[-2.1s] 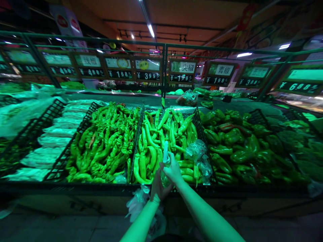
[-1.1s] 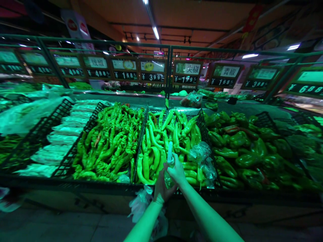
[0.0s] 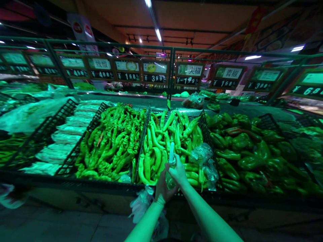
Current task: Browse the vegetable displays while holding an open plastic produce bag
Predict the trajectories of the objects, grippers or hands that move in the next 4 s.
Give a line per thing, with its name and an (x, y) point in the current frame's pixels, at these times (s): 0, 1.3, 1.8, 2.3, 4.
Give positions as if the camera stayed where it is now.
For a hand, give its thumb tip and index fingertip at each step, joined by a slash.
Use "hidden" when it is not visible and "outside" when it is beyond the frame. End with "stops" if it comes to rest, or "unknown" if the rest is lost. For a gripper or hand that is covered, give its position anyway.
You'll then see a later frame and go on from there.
clear spray bottle with white nozzle: (171, 173) (171, 173) (170, 173) (170, 173) (163, 191)
left hand: (177, 185)/(171, 167) (177, 184)/(169, 167) (177, 184)/(169, 166) (177, 184)/(169, 167) (168, 206)/(156, 185)
right hand: (167, 165)/(170, 156) (166, 165)/(169, 155) (166, 164)/(169, 155) (166, 165)/(170, 155) (156, 180)/(158, 175)

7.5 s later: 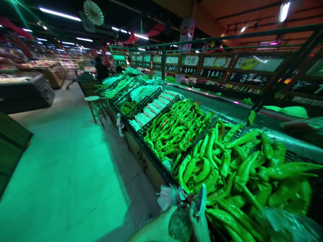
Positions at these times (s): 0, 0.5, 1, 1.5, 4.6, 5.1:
clear spray bottle with white nozzle: (184, 220) (163, 181) (130, 155) (137, 150) hidden (146, 140)
right hand: (190, 203)/(200, 191) (168, 169)/(171, 166) (129, 143)/(132, 143) (138, 140)/(141, 140) unknown

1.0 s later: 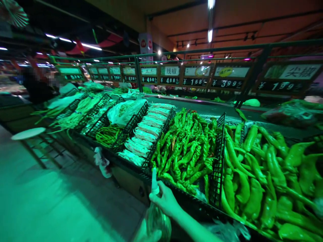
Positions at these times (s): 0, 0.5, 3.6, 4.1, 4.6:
clear spray bottle with white nozzle: (157, 215) (165, 202) hidden (165, 178) (117, 177)
left hand: (157, 233)/(161, 210) (163, 217)/(166, 196) unknown
right hand: (149, 197)/(152, 192) (160, 184)/(163, 181) unknown

